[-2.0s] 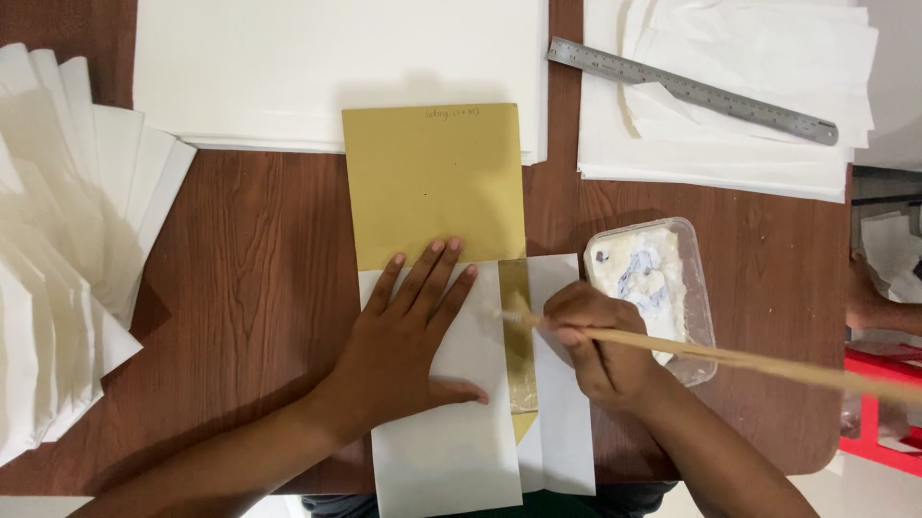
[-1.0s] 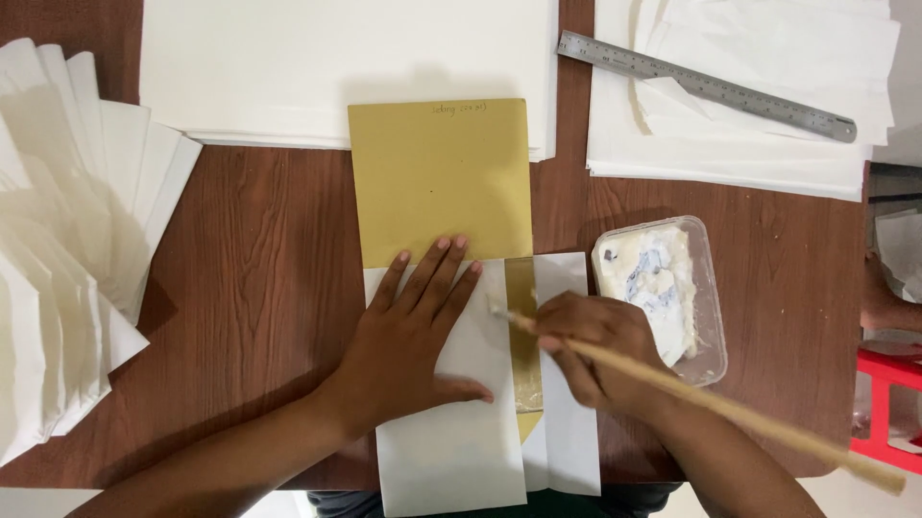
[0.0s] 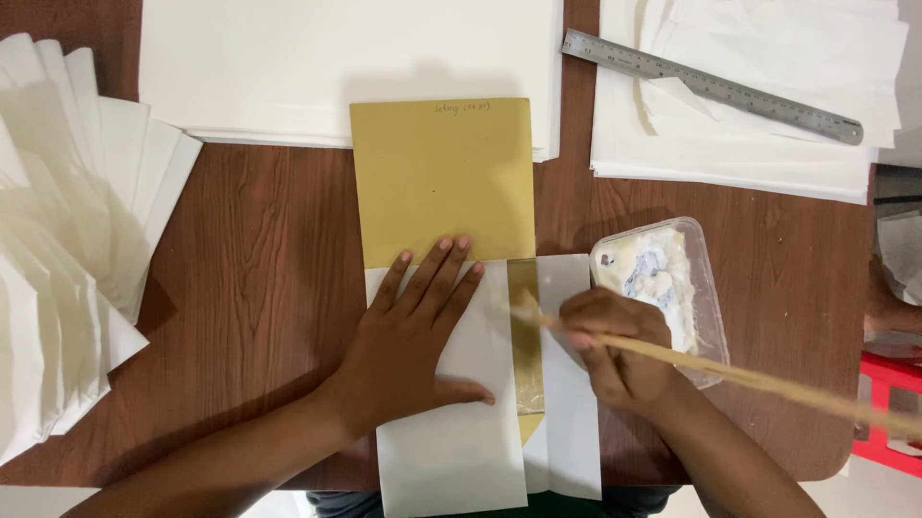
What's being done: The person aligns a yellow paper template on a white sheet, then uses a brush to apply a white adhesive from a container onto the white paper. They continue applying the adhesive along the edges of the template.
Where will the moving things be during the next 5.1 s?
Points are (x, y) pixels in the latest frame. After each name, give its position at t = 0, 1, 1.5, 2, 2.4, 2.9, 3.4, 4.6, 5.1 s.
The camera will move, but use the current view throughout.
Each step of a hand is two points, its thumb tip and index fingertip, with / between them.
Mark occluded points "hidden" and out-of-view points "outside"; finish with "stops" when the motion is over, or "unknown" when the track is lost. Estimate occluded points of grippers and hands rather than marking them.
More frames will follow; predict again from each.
wooden-handled glue brush: (706, 366) (711, 392) (705, 345) (760, 289) outside outside (902, 401) (859, 352) (844, 331)
clear plastic tub of white glue: (660, 304) (660, 304) (660, 304) (660, 304) (660, 304) (664, 323) (654, 314) stops
left hand: (498, 402)/(480, 264) (497, 414)/(479, 262) (497, 414)/(481, 261) (499, 415)/(482, 262) (503, 358)/(480, 270) (647, 431)/(643, 258) (596, 409)/(678, 243) (607, 412)/(668, 241) (608, 412)/(668, 238)
right hand: (583, 343)/(566, 349) (554, 355)/(538, 349) (578, 359)/(571, 369) (627, 343)/(612, 349) (804, 271)/(767, 254) (840, 275)/(801, 271) (759, 329)/(755, 342) (761, 325)/(768, 344) (753, 341)/(750, 354)

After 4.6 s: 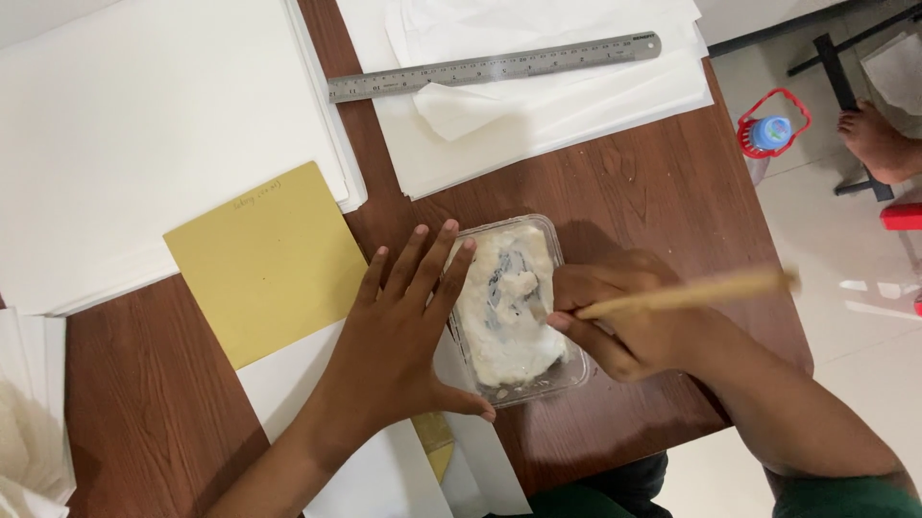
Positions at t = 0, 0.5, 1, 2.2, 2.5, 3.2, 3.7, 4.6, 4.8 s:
wooden-handled glue brush: (663, 299) (643, 282) (649, 266) (716, 193) (695, 234) outside (520, 414) outside outside
left hand: (502, 424)/(472, 247) (502, 425)/(469, 244) (501, 422)/(469, 245) (521, 407)/(467, 242) (400, 371)/(372, 304) (383, 468)/(332, 406) (378, 476)/(327, 411) stops
right hand: (558, 308)/(587, 318) (548, 329)/(578, 333) (546, 330)/(579, 339) (622, 242)/(617, 240) (740, 218)/(723, 232) outside/(423, 511) (416, 438)/(437, 432) (405, 501)/(420, 484) (419, 514)/(432, 494)

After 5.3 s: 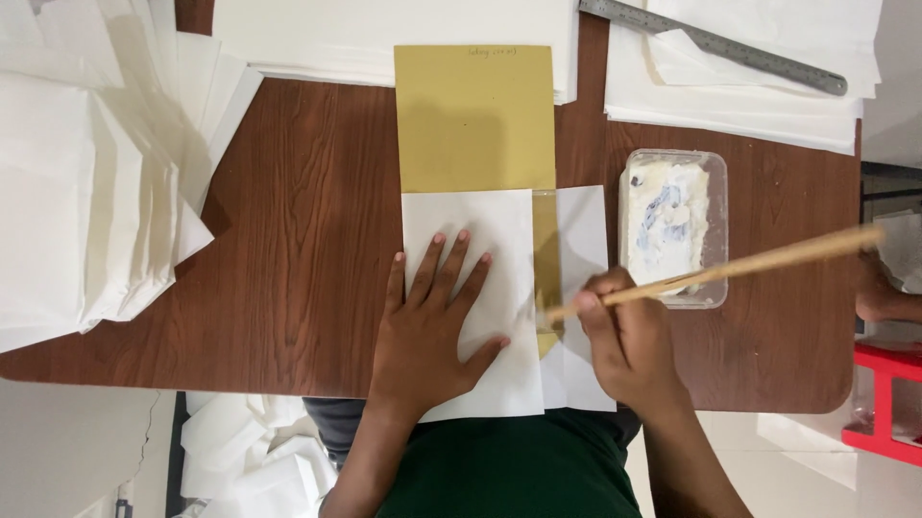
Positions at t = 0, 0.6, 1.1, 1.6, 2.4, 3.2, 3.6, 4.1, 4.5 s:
wooden-handled glue brush: (706, 275) (682, 421) (682, 412) (671, 367) (710, 413) (698, 395) (854, 346) (878, 208) (876, 214)
left hand: (507, 335)/(488, 255) (510, 335)/(488, 255) (510, 333)/(490, 255) (509, 334)/(491, 255) (509, 334)/(490, 254) (508, 338)/(492, 258) (517, 319)/(495, 252) (627, 304)/(659, 159) (616, 318)/(692, 154)
right hand: (584, 303)/(582, 317) (585, 363)/(584, 364) (578, 349)/(573, 346) (573, 315)/(572, 317) (579, 376)/(575, 379) (583, 373)/(585, 379) (822, 322)/(808, 326) (764, 193)/(737, 199) (743, 224)/(728, 239)

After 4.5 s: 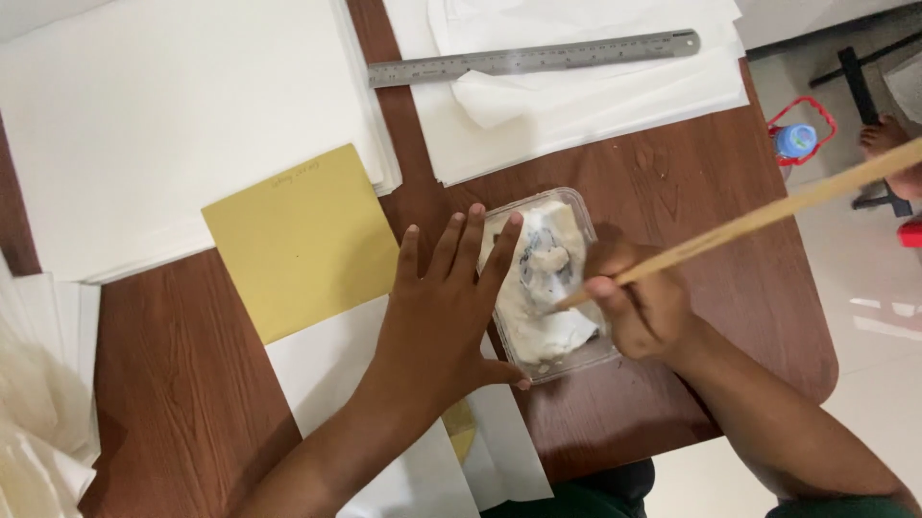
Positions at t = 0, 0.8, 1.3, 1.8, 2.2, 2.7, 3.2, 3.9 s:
wooden-handled glue brush: (735, 230) (724, 307) (724, 300) (729, 214) (692, 241) outside outside outside
left hand: (528, 389)/(516, 217) (528, 387)/(513, 220) (529, 386)/(512, 221) (533, 382)/(517, 221) (497, 376)/(457, 248) (415, 455)/(371, 386) (418, 460)/(364, 389) (422, 469)/(364, 389)
right hand: (593, 281)/(594, 291) (619, 286)/(612, 287) (628, 285)/(638, 305) (650, 248)/(642, 264) (693, 229)/(691, 251) outside/(529, 507) outside outside

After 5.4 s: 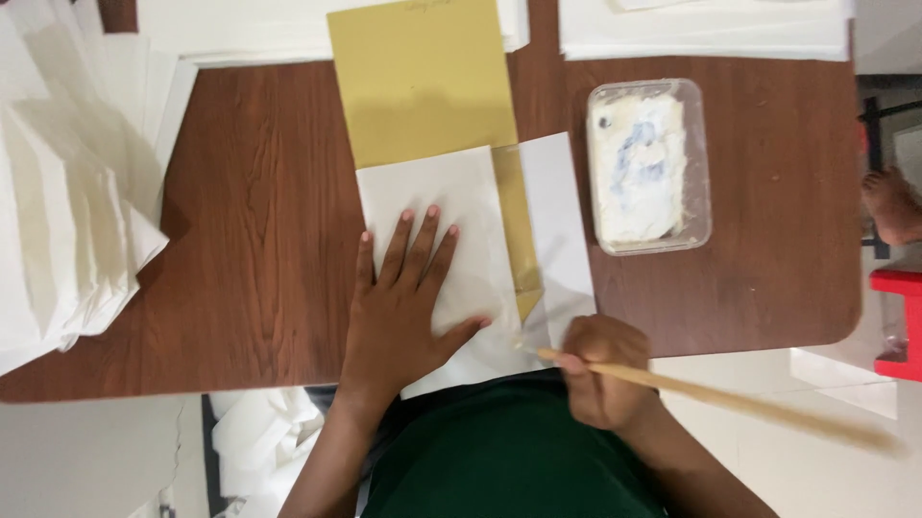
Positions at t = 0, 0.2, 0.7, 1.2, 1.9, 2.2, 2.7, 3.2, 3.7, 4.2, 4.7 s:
wooden-handled glue brush: (699, 391) (633, 294) (732, 330) (630, 226) (675, 173) stops
folded white paper sheet: (481, 265) (481, 265) (481, 265) (481, 265) (481, 265) (488, 265) (462, 270) (458, 266) stops
left hand: (492, 315)/(457, 225) (489, 316)/(452, 227) (529, 324)/(530, 302) (601, 140)/(610, 150) (546, 134)/(547, 120) (462, 268)/(451, 182) (471, 289)/(460, 191) (474, 280)/(462, 183) (483, 258)/(470, 152) (482, 237)/(455, 143) (477, 222)/(455, 140)
right hand: (575, 358)/(578, 366) (546, 339)/(556, 356) (686, 316)/(653, 301) (793, 277)/(762, 258) (780, 295)/(785, 302) (611, 298)/(610, 281) (524, 279)/(533, 284) (511, 284)/(529, 297) (513, 273)/(538, 290) (502, 280)/(525, 292) (503, 281)/(523, 291)

